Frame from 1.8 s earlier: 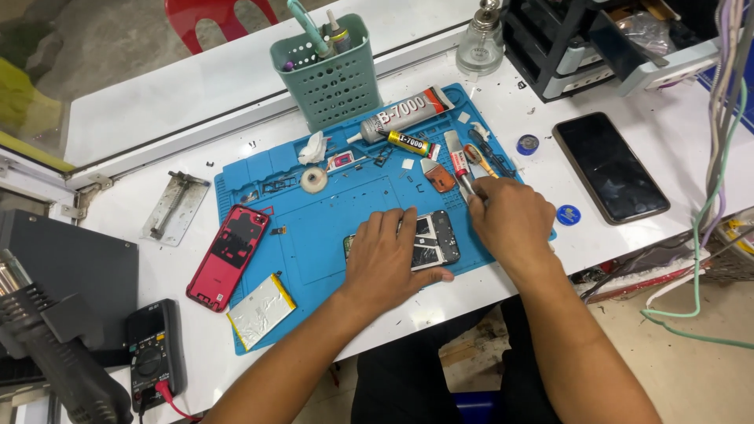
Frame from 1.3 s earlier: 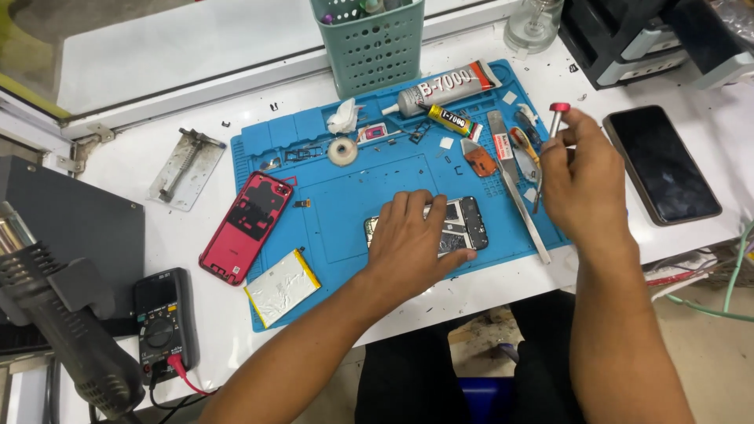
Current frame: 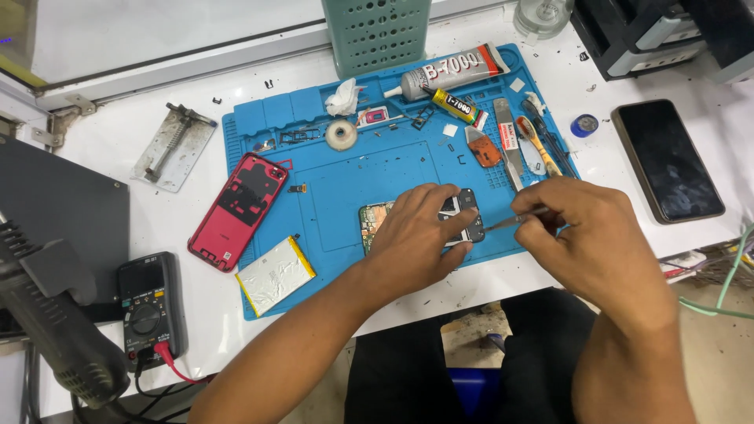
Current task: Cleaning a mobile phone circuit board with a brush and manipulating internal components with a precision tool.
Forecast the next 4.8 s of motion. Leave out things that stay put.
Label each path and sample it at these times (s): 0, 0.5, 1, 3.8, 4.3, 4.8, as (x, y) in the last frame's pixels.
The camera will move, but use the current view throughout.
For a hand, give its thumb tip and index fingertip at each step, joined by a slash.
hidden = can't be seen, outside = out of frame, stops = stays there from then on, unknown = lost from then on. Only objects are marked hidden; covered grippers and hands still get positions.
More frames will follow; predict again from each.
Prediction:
right hand: (532, 222)/(517, 214) (474, 214)/(487, 215) (487, 198)/(501, 200) (500, 216)/(489, 211) (500, 209)/(495, 205) (497, 211)/(490, 209)

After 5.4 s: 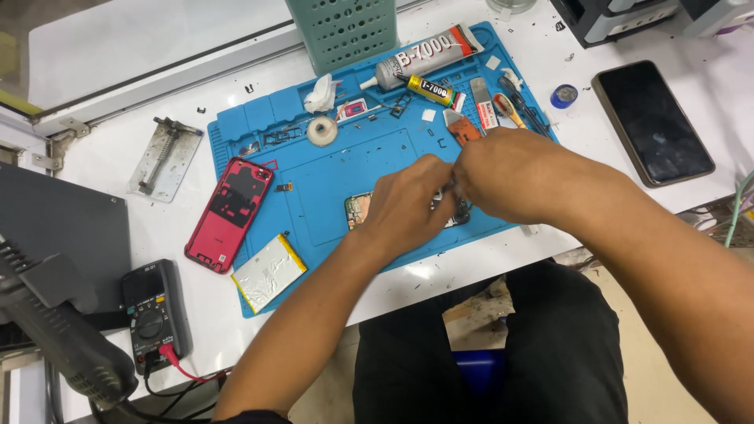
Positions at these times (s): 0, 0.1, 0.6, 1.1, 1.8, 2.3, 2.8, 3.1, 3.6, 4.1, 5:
left hand: (455, 190)/(451, 189) (463, 202)/(451, 205) (459, 205)/(458, 200) (455, 207)/(451, 207) (449, 209)/(447, 215) (450, 210)/(444, 220) (452, 214)/(452, 217) (451, 215)/(460, 218) (458, 213)/(466, 214) stops
right hand: (486, 188)/(484, 190) (479, 200)/(476, 197) (484, 189)/(512, 204) (464, 199)/(505, 202) (464, 186)/(508, 208) (463, 193)/(506, 205) (467, 196)/(504, 211) (483, 202)/(468, 197) (475, 186)/(505, 209) (484, 196)/(485, 184) (477, 212)/(469, 193)

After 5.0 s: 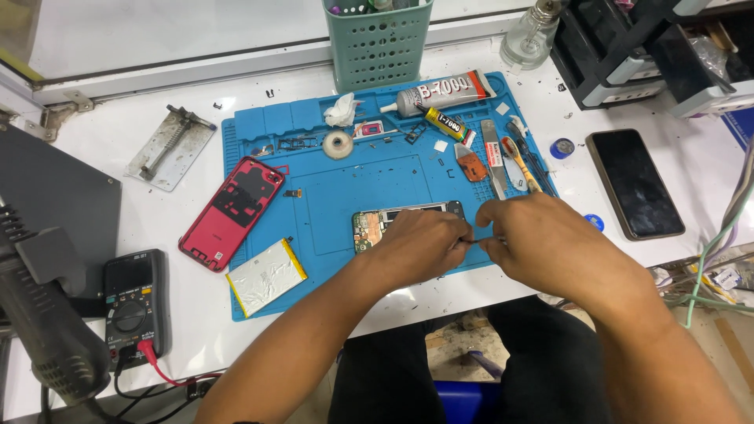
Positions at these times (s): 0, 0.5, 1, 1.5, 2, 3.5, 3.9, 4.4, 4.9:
precision screwdriver with red cap: (482, 240) (515, 249) (536, 239) (525, 260) stops
left hand: (466, 242)/(465, 243) (465, 243)/(461, 247) (452, 244)/(454, 250) (455, 249)/(464, 240) (457, 248)/(464, 242) (459, 242)/(459, 250) (463, 237)/(461, 241) (463, 234)/(463, 238) (456, 215)/(456, 223)
right hand: (487, 244)/(479, 225) (509, 254)/(505, 242) (536, 242)/(537, 232) (527, 265)/(517, 258) (522, 265)/(511, 254) (524, 261)/(513, 253) (522, 263)/(510, 254) stops

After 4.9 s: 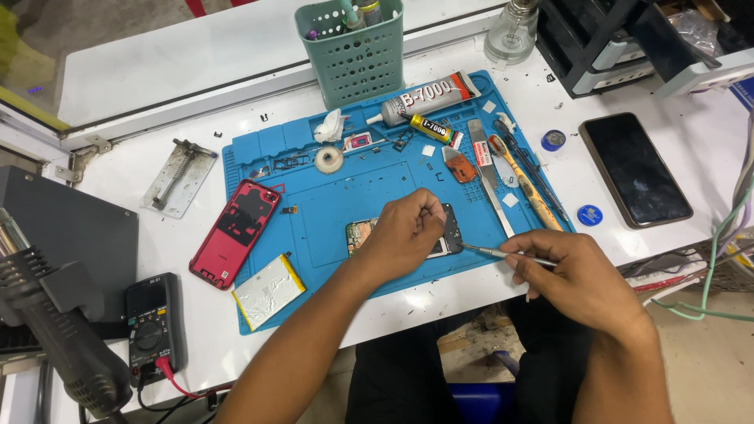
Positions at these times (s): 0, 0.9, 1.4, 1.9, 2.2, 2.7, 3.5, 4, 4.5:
left hand: (441, 218)/(441, 226) (436, 206)/(439, 214) (432, 208)/(439, 213) (433, 206)/(440, 211) (432, 206)/(441, 210) (427, 198)/(435, 200) (359, 182)/(362, 187) (354, 182)/(359, 180) (434, 222)/(434, 206)

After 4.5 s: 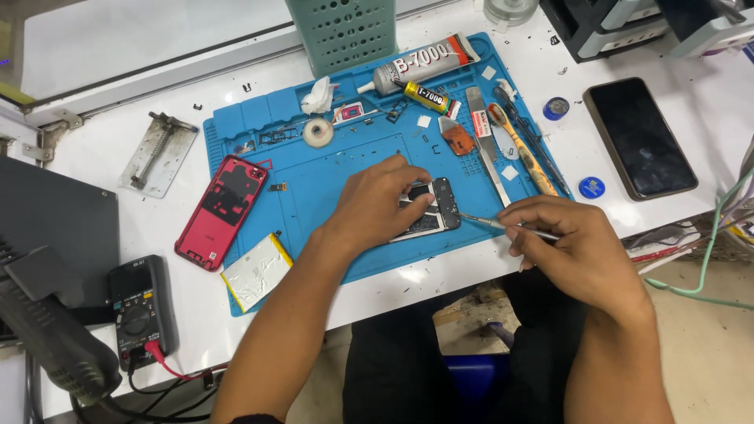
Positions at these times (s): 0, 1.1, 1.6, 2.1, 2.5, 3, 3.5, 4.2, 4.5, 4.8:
precision screwdriver with red cap: (511, 227) (463, 217) hidden hidden hidden hidden hidden hidden hidden (457, 211)
left hand: (430, 196)/(430, 179) (441, 215)/(443, 184) (433, 214)/(419, 216) (437, 214)/(419, 218) (444, 217)/(421, 225) (435, 213)/(416, 219) (433, 217)/(427, 215) (436, 217)/(431, 219) (435, 220)/(430, 221) (432, 217)/(437, 218)
right hand: (512, 230)/(501, 233) (482, 217)/(488, 234) (425, 200)/(432, 195) (438, 212)/(449, 199) (456, 206)/(456, 200) (451, 203)/(461, 203) (457, 210)/(458, 207) (473, 201)/(473, 202) (452, 209)/(445, 203) (483, 202)/(482, 196)

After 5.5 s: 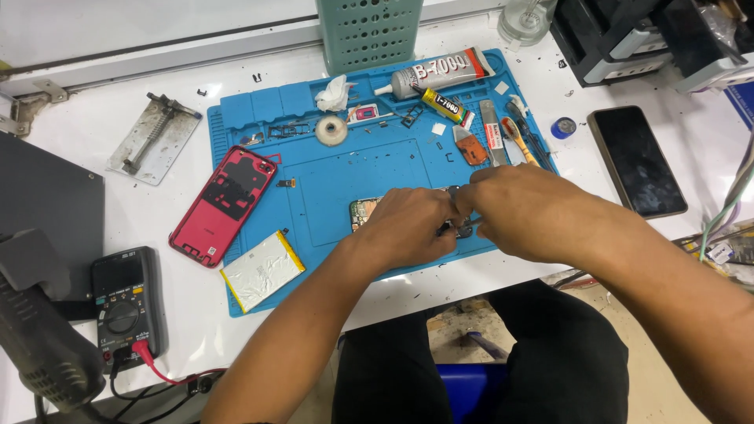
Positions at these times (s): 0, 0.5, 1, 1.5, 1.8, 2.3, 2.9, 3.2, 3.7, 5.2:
left hand: (450, 231)/(452, 226) (453, 237)/(452, 230) (450, 237)/(458, 226) (449, 236)/(461, 223) (449, 233)/(460, 228) (451, 217)/(446, 228) (411, 165)/(407, 175) (351, 146)/(354, 146) (355, 157)/(364, 159) (454, 244)/(441, 245)
right hand: (482, 223)/(471, 217) (479, 226)/(473, 213) (496, 219)/(492, 217) (501, 222)/(491, 222) (502, 225)/(490, 220) (505, 225)/(494, 222) (494, 224)/(492, 229) (485, 209)/(487, 211) (482, 220)/(481, 212) (474, 224)/(480, 226)

